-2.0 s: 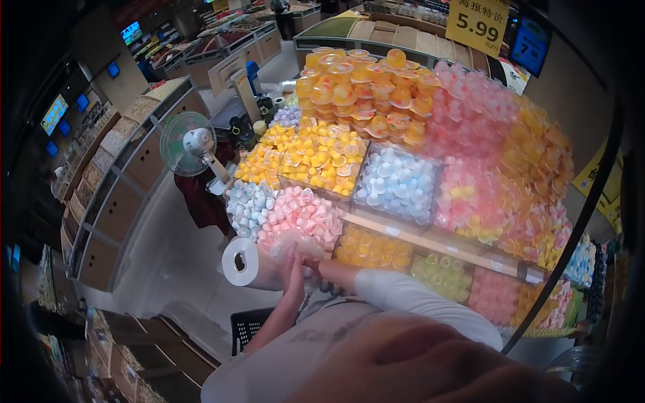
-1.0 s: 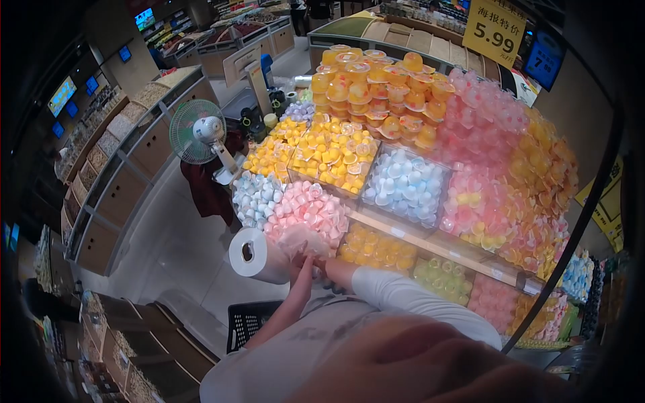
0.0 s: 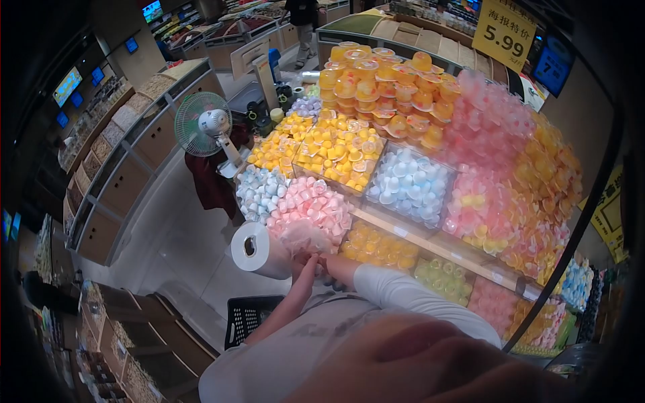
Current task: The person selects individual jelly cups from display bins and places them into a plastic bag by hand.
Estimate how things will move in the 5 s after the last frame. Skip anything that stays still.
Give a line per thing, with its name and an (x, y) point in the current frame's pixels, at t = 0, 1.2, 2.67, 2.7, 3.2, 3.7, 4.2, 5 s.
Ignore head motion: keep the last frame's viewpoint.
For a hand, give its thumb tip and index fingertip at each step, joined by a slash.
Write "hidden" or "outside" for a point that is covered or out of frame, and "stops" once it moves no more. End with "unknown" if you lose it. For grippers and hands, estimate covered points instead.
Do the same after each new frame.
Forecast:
pale blue-white jelly cup: hidden hidden hidden hidden hidden hidden (363, 275) (416, 249)
left hand: (316, 256)/(320, 264) (312, 251)/(311, 237) (314, 247)/(317, 248) (314, 246)/(317, 251) (310, 244)/(313, 247) (311, 242)/(313, 242) (352, 261)/(354, 260) (404, 250)/(400, 236)
right hand: (308, 269)/(306, 264) (548, 316)/(548, 313) (455, 256)/(453, 238) (446, 254)/(443, 239) (391, 270)/(389, 264) (393, 279)/(389, 279) (371, 289)/(370, 274) (416, 254)/(418, 244)

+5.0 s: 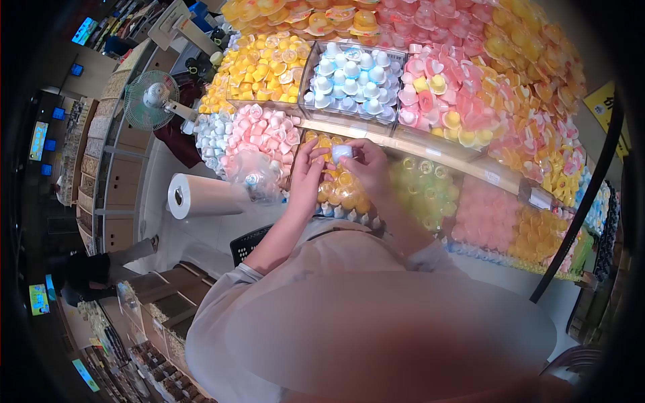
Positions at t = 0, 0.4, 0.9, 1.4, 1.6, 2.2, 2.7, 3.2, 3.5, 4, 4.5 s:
pale blue-white jelly cup: (342, 153) (403, 75) (399, 45) (403, 39) (401, 39) (392, 39) hidden hidden hidden hidden (384, 41)
left hand: (322, 158)/(318, 141) (281, 180)/(285, 178) (266, 182)/(268, 180) (268, 180)/(271, 177) unknown
right hand: (342, 159)/(344, 146) (390, 75)/(397, 65) (381, 43)/(388, 36) (389, 26)/(385, 30) (384, 27)/(384, 32) (374, 34)/(380, 37) (364, 46)/(374, 42) (363, 48)/(370, 40) stops

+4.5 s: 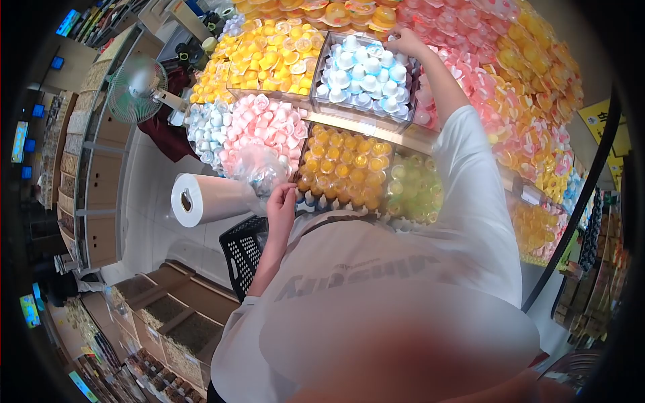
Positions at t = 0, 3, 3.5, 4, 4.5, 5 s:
pale blue-white jelly cup: (393, 37) (342, 146) stops
right hand: (384, 45)/(388, 35) (382, 240)/(382, 240) (384, 240)/(385, 237) (386, 244)/(386, 240) (386, 207)/(381, 202) (395, 45)/(396, 38)

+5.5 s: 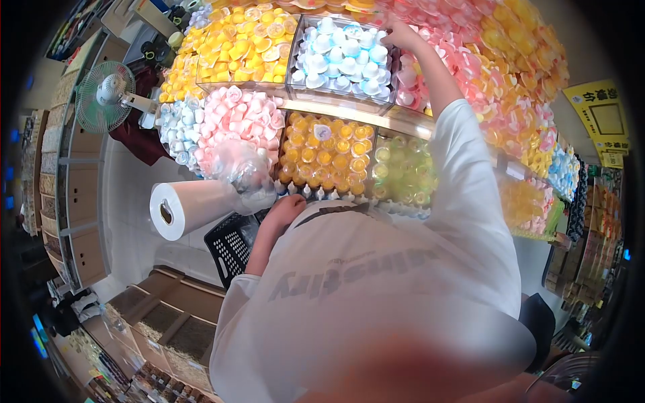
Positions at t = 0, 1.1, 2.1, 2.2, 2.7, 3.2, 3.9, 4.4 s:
left hand: (304, 203)/(303, 202) (278, 229)/(272, 229) (277, 223)/(275, 223) (277, 219)/(277, 218) (258, 180)/(254, 180) (253, 168)/(248, 164) (248, 168)/(241, 164) (247, 164)/(244, 163)
right hand: (382, 41)/(379, 33) (508, 313)/(538, 303) (480, 321)/(532, 298) (398, 181)/(421, 144) (313, 190)/(306, 174) (322, 189)/(319, 176) (325, 191)/(322, 181) (323, 193)/(320, 184)

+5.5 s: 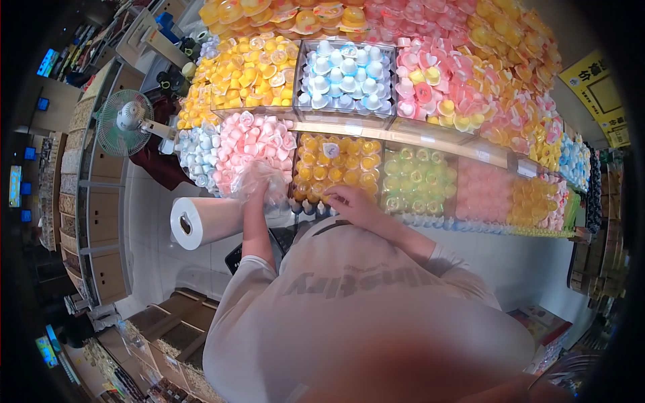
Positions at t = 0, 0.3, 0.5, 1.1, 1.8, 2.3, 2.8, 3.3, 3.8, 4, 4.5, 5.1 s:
pale blue-white jelly cup: hidden hidden (256, 179) (291, 185) (328, 169) (370, 108) (367, 56) (365, 59) (365, 62) (365, 63) (383, 78) (383, 75)
pale blue-white jelly cup: hidden hidden (274, 176) (295, 207) (315, 191) (328, 181) (319, 170) (324, 171) (327, 171) (328, 171) stops
left hand: (266, 168)/(257, 166) (267, 170)/(255, 170) (267, 176)/(255, 179) (299, 185)/(307, 189) (333, 166)/(336, 166) (323, 172)/(321, 166) (323, 177)/(318, 164) (327, 177)/(323, 164) (331, 177)/(327, 165) (331, 177)/(328, 165) (335, 179)/(333, 165) (335, 179)/(334, 167)
right hand: (331, 202)/(328, 195) (330, 202)/(327, 195) (329, 203)/(326, 195) (321, 208)/(319, 193) (335, 185)/(341, 159) (371, 116)/(377, 100) (364, 63)/(370, 47) (360, 69)/(366, 56) (360, 71)/(364, 60) (362, 71)/(366, 58) (394, 80)/(391, 71) (390, 81)/(389, 73)

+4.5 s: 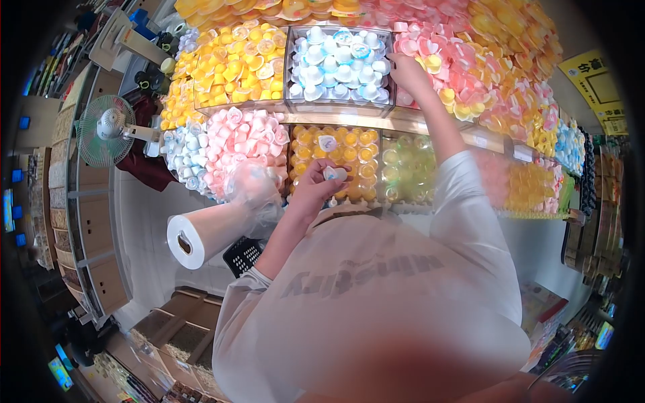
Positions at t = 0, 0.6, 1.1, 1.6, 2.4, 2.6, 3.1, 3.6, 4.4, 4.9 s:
right hand: (393, 68)/(389, 58) (388, 69)/(387, 61) (389, 62)/(386, 56) (384, 71)/(392, 69) (385, 63)/(386, 61) (380, 67)/(381, 63) (386, 70)/(384, 62) (393, 61)/(395, 62) stops

